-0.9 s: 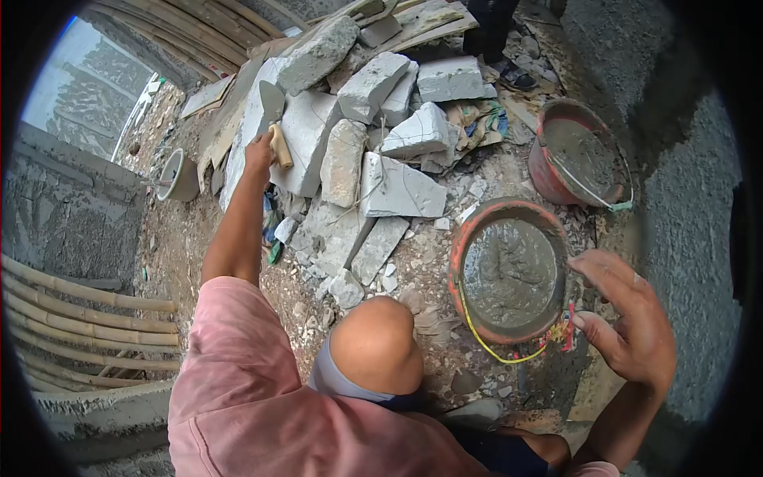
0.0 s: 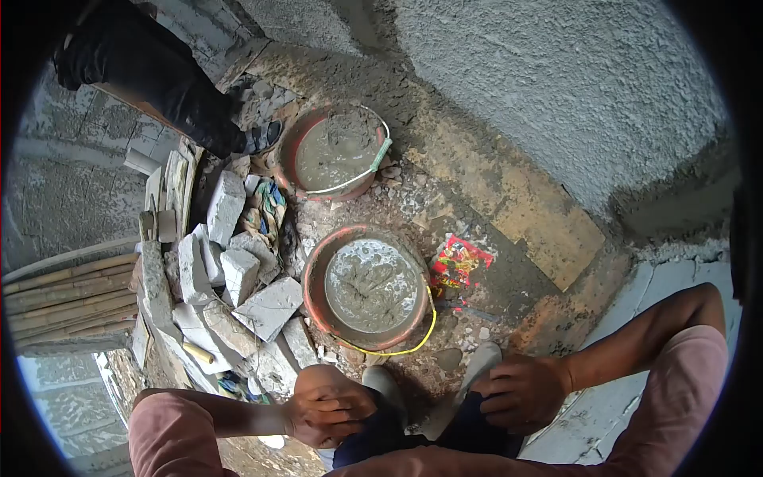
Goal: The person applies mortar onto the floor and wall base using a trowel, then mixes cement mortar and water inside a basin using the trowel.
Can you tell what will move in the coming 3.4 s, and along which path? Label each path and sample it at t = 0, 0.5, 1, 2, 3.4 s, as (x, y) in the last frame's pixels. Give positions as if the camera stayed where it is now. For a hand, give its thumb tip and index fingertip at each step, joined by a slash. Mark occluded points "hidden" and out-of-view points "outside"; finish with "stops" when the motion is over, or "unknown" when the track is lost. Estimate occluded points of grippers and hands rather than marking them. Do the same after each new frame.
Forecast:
left hand: (342, 436)/(360, 426) (330, 465)/(369, 454) unknown
right hand: (508, 429)/(494, 419) outside unknown

